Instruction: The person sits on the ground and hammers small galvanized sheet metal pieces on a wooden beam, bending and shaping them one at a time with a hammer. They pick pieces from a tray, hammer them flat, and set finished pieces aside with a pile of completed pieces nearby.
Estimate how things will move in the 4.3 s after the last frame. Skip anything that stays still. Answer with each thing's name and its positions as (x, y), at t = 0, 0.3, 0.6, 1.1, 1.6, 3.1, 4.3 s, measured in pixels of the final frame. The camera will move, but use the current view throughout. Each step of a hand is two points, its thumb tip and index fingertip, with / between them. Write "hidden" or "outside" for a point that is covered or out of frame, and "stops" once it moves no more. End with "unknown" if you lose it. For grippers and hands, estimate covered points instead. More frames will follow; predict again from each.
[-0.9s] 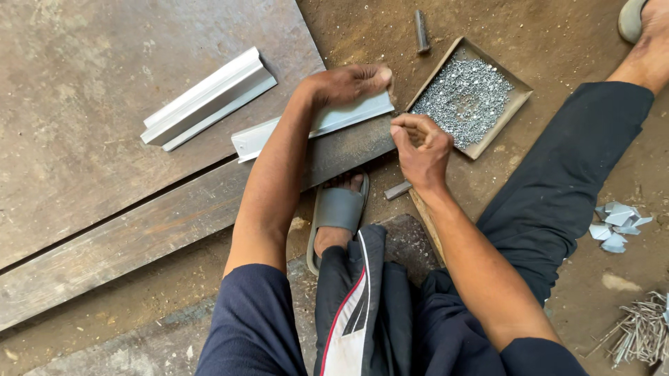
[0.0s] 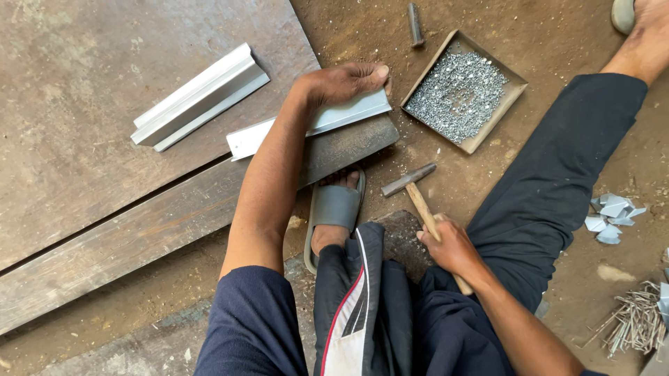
wooden-handled hammer: (426, 214) (433, 172) (412, 145) (434, 140) (416, 130) (470, 185) (463, 145)
folded galvanized metal strip with end holes: (313, 123) (313, 122) (312, 121) (314, 121) (313, 120) (308, 115) (342, 163)
left hand: (388, 75)/(387, 92) (387, 71)/(386, 92) (390, 70)/(386, 68) (392, 69)/(390, 78) (393, 68)/(388, 69) (373, 101)/(377, 65) (373, 155)/(390, 129)
right hand: (418, 233)/(428, 233) (438, 199)/(436, 214) (426, 172)/(429, 188) (436, 171)/(434, 186) (429, 165)/(428, 189) (458, 210)/(464, 236) (442, 171)/(446, 176)

